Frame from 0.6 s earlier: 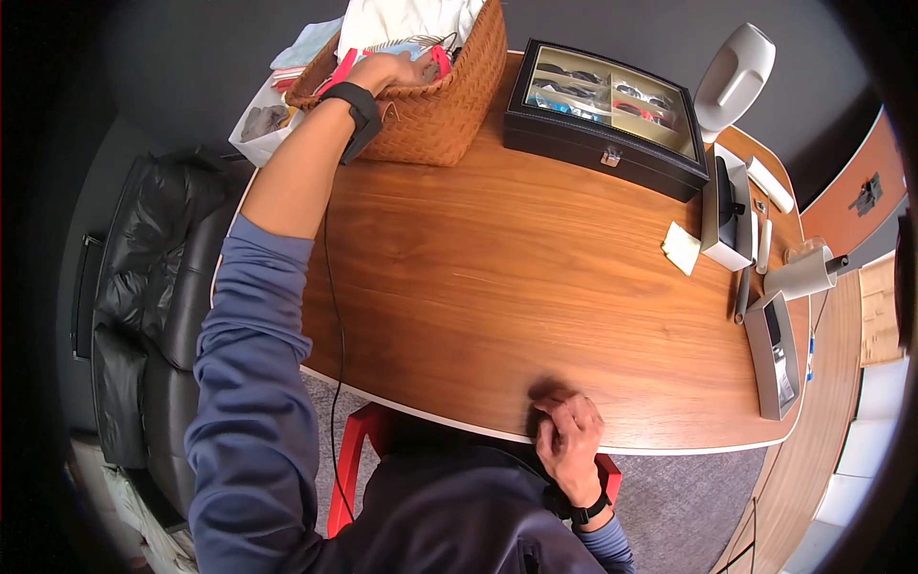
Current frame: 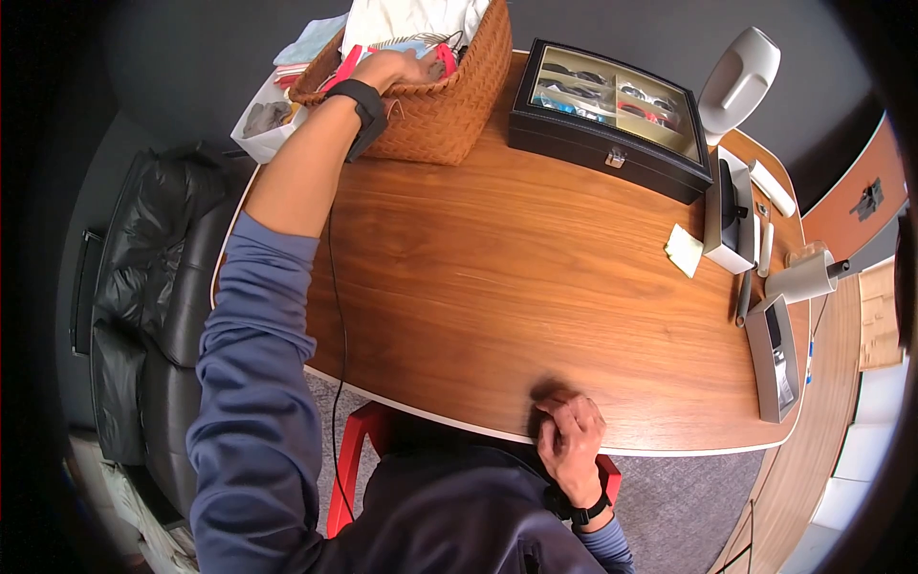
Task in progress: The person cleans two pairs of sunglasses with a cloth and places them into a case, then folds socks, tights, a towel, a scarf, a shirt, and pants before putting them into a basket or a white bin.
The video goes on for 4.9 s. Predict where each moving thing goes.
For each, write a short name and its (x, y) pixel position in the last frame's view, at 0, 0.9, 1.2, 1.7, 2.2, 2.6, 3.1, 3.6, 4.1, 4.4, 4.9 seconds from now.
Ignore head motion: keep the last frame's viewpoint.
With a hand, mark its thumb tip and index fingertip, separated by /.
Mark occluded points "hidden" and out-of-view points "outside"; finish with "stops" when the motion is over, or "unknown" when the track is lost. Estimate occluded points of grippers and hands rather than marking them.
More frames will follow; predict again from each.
small pale yellow cleaning cloth: (684, 251) (684, 251) (684, 251) (684, 251) (684, 251) (684, 251) (684, 251) (661, 258) (654, 258) (666, 259) (737, 226)
black leather glasses pouch: (730, 208) (730, 208) (730, 208) (730, 208) (730, 208) (730, 208) (730, 208) (730, 208) (734, 212) (758, 196) (704, 265)
left hand: (435, 75)/(433, 52) (439, 76)/(434, 50) (435, 57)/(435, 27) (472, 165)/(449, 198) (445, 156)/(461, 149) (439, 157)/(422, 199) (241, 234)/(244, 273) (373, 178)/(354, 225) (733, 215)/(719, 200) (765, 171)/(748, 164) (715, 235)/(710, 230)
right hand: (549, 418)/(543, 405) (549, 419)/(543, 407) (578, 437)/(560, 422) (636, 286)/(632, 242) (638, 255)/(650, 221) (638, 254)/(636, 236) (637, 253)/(631, 239) (677, 264)/(678, 258) (670, 266)/(672, 264) (679, 267)/(683, 265) (743, 251)/(753, 247)

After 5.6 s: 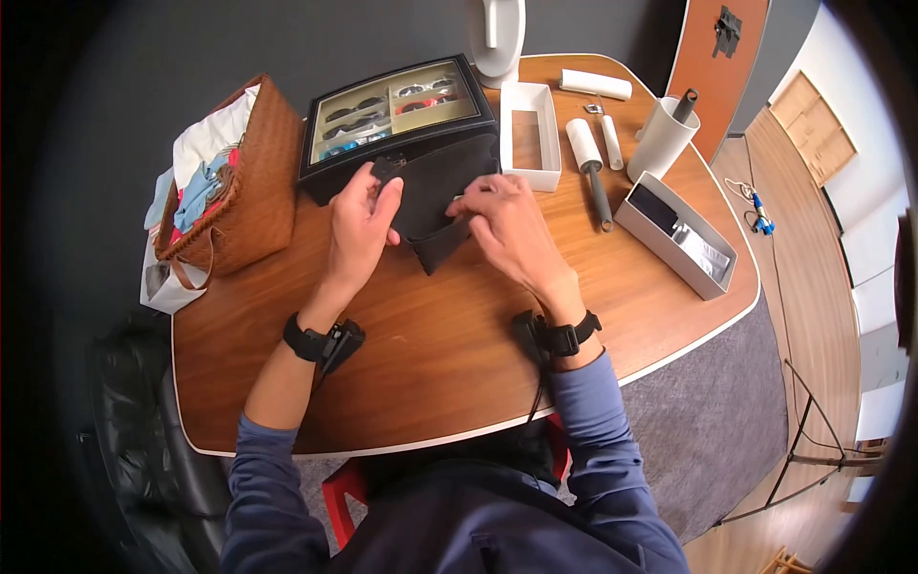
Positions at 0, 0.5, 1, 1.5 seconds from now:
black leather glasses pouch: (438, 194) (429, 223) (431, 226) (417, 233)
left hand: (402, 182)/(399, 186) (368, 205)/(372, 201) (417, 264)/(422, 235) (410, 263)/(411, 248)
right hand: (482, 212)/(466, 188) (461, 223)/(466, 180) (459, 215)/(459, 183) (444, 226)/(450, 196)

